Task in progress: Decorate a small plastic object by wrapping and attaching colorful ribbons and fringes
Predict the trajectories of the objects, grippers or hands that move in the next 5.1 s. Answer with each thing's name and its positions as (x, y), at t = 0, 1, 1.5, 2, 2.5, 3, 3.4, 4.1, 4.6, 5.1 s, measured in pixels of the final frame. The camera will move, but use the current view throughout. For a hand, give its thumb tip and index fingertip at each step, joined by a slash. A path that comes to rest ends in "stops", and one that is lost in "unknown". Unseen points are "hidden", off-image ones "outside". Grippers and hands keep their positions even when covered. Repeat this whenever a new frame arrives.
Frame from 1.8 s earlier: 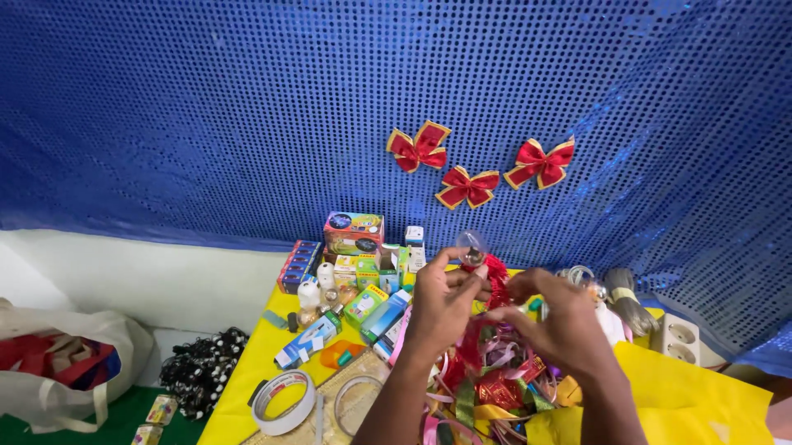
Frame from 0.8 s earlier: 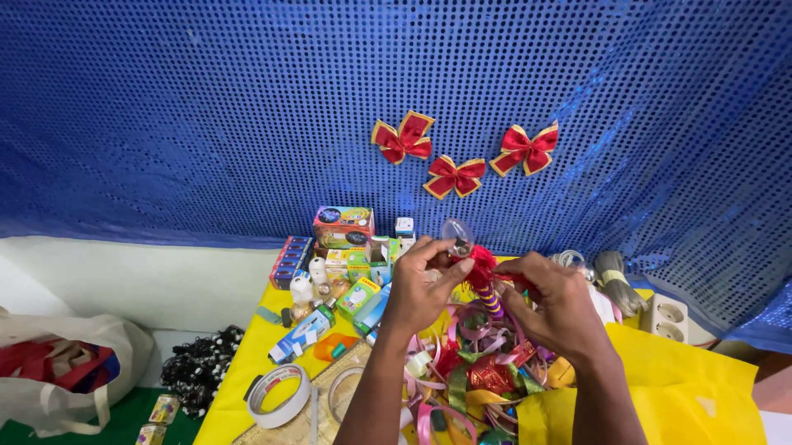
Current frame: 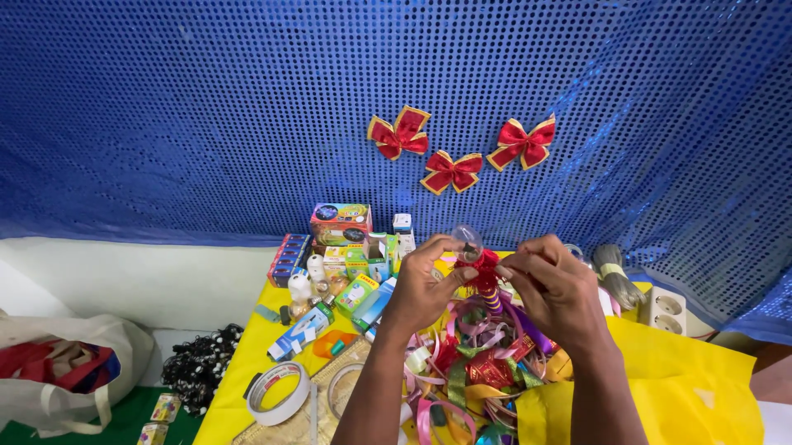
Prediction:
candle lamp with clear bulb and striped stem: (481, 272) (477, 277) (481, 279) (478, 275) (481, 282) (490, 283) (488, 286) (485, 293) (474, 269) (475, 269)
red fringe trim: (488, 268) (487, 287) (495, 287) (489, 282) (495, 288) (502, 287) (501, 285) (497, 304) (481, 267) (475, 265)
left hand: (476, 268)/(475, 253) (479, 287)/(481, 269) (481, 288)/(482, 271) (480, 284)/(477, 270) (481, 294)/(480, 280) (490, 298)/(491, 276) (487, 303)/(489, 288) (495, 305)/(500, 279) (473, 279)/(468, 255) (460, 287)/(458, 255)
right hand: (505, 268)/(498, 266) (496, 257)/(498, 261) (507, 249)/(495, 251) (515, 249)/(508, 254) (508, 251)/(503, 257) (500, 258)/(495, 250) (501, 259)/(498, 242) (528, 236)/(509, 214) (476, 289)/(472, 253) (481, 274)/(475, 248)

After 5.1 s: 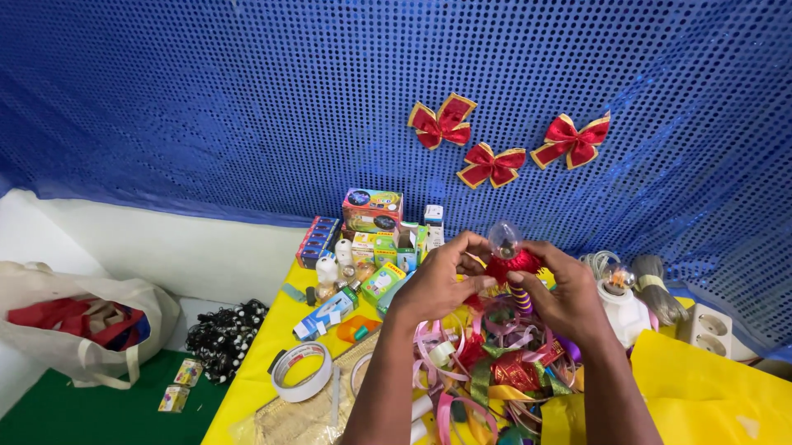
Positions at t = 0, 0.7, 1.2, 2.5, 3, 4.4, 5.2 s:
candle lamp with clear bulb and striped stem: (511, 268) (504, 266) (507, 264) (500, 248) (495, 254) (499, 255) (510, 256)
red fringe trim: (511, 265) (497, 266) (496, 266) (509, 269) (500, 257) (508, 260) (527, 257)
left hand: (495, 286)/(494, 253) (453, 267)/(459, 252) (453, 284)/(457, 268) (514, 277)/(518, 261) (486, 273)/(503, 252) (481, 270)/(511, 244) (525, 276)/(521, 271)
right hand: (516, 274)/(513, 247) (508, 274)/(505, 250) (509, 270)/(508, 245) (507, 268)/(517, 260) (540, 255)/(533, 243) (526, 271)/(519, 248) (571, 248)/(566, 241)

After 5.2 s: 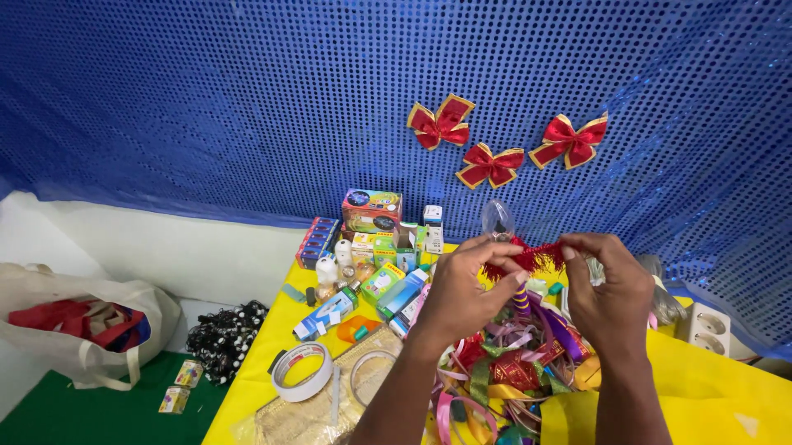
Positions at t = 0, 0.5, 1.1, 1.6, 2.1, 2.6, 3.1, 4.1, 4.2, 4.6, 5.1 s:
candle lamp with clear bulb and striped stem: (509, 256) (514, 257) (511, 254) (504, 266) (501, 263) (500, 267) (512, 274) (479, 251) (478, 251) (486, 250) (488, 251)
red fringe trim: (526, 257) (524, 251) (517, 253) (519, 266) (511, 274) (515, 278) (528, 270) (491, 256) (491, 257) (496, 253) (488, 253)
left hand: (524, 276)/(520, 271) (520, 254)/(493, 257) (522, 260)/(495, 219) (517, 274)/(513, 248) (471, 254)/(507, 244) (472, 265)/(508, 250) (527, 275)/(518, 264) (484, 244)/(461, 207) (484, 244)/(471, 207) (504, 248)/(487, 206) (510, 256)/(491, 219)
right hand: (570, 248)/(564, 241) (575, 246)/(569, 239) (564, 265)/(556, 262) (564, 261)/(557, 262) (539, 292)/(531, 290) (560, 288)/(546, 287) (568, 243)/(562, 242) (495, 281)/(491, 229) (495, 280)/(493, 224) (498, 281)/(505, 219) (494, 262)/(492, 232)

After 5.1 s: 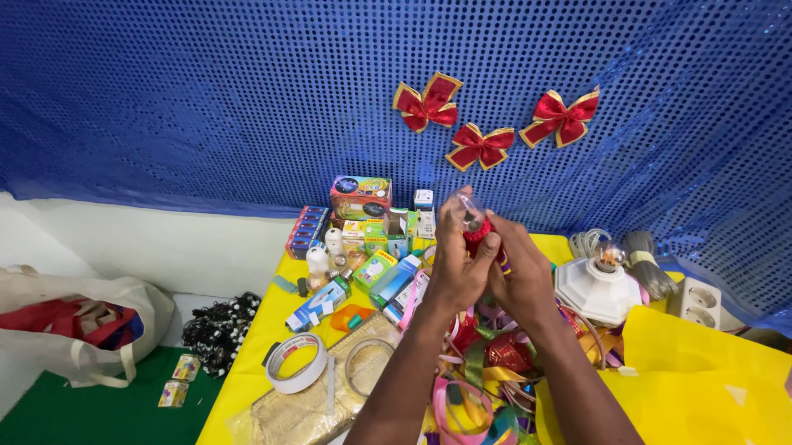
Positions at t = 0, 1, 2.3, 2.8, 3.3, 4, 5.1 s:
left hand: (501, 239)/(481, 202) (452, 223)/(464, 199) (438, 237)/(448, 225) (437, 232)/(443, 221) (448, 250)/(453, 232) (446, 259)/(449, 225) (445, 251)/(451, 224)

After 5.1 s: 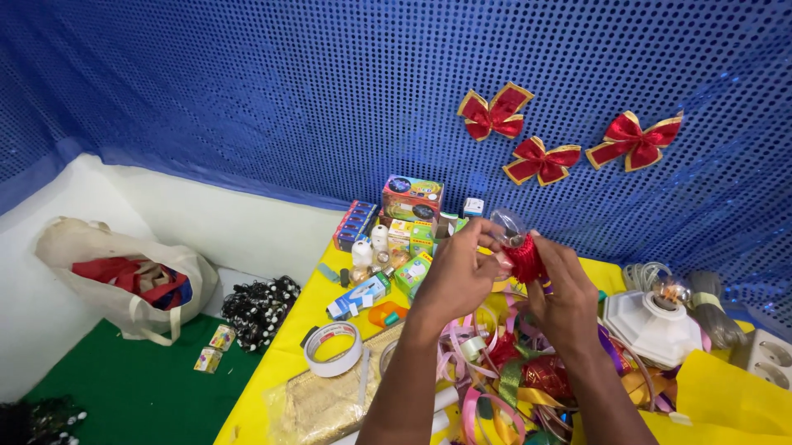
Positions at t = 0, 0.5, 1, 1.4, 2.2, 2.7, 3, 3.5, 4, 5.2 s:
candle lamp with clear bulb and striped stem: (522, 253) (520, 254) (521, 254) (523, 253) (528, 253) (533, 250) (530, 250) (533, 252) stops
left hand: (495, 262)/(504, 235) (504, 266)/(510, 241) (513, 269)/(513, 243) (515, 257)/(513, 235) (527, 259)/(526, 230) (530, 258)/(532, 232) (516, 246)/(518, 226) (531, 254)/(529, 229) (536, 260)/(535, 234) (540, 259)/(537, 238)
right hand: (526, 267)/(532, 233) (523, 270)/(529, 237) (526, 267)/(529, 236) (529, 268)/(531, 234) (530, 266)/(535, 236) (533, 268)/(546, 234) (565, 259)/(566, 242) (541, 259)/(542, 260) (554, 258)/(553, 266) (565, 254)/(560, 250)

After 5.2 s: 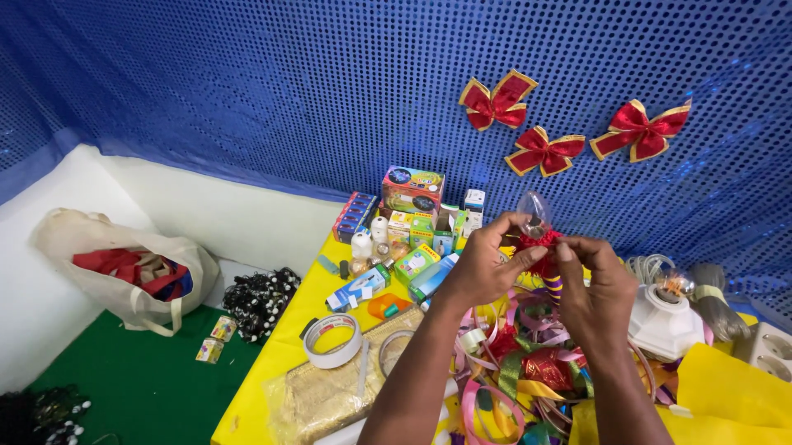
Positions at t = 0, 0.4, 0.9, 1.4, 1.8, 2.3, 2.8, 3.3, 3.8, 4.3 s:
red fringe trim: (542, 250) (541, 251) (539, 247) (532, 240) (532, 242) (535, 245) (538, 243) (526, 237) (537, 246) (545, 244)
left hand: (544, 251)/(542, 230) (545, 257)/(542, 232) (536, 245)/(534, 228) (535, 241)/(533, 226) (533, 241)/(527, 224) (545, 254)/(536, 220) (507, 211)/(510, 194) (582, 230)/(583, 218) (510, 319)/(497, 326) (425, 331)/(424, 334)
right hand: (570, 247)/(564, 243) (561, 247)/(560, 247) (569, 244)/(567, 241) (538, 252)/(542, 237) (526, 255)/(543, 235) (536, 255)/(550, 239) (534, 252)/(554, 235) (551, 269)/(553, 245) (532, 255)/(551, 239) (538, 253)/(561, 236)

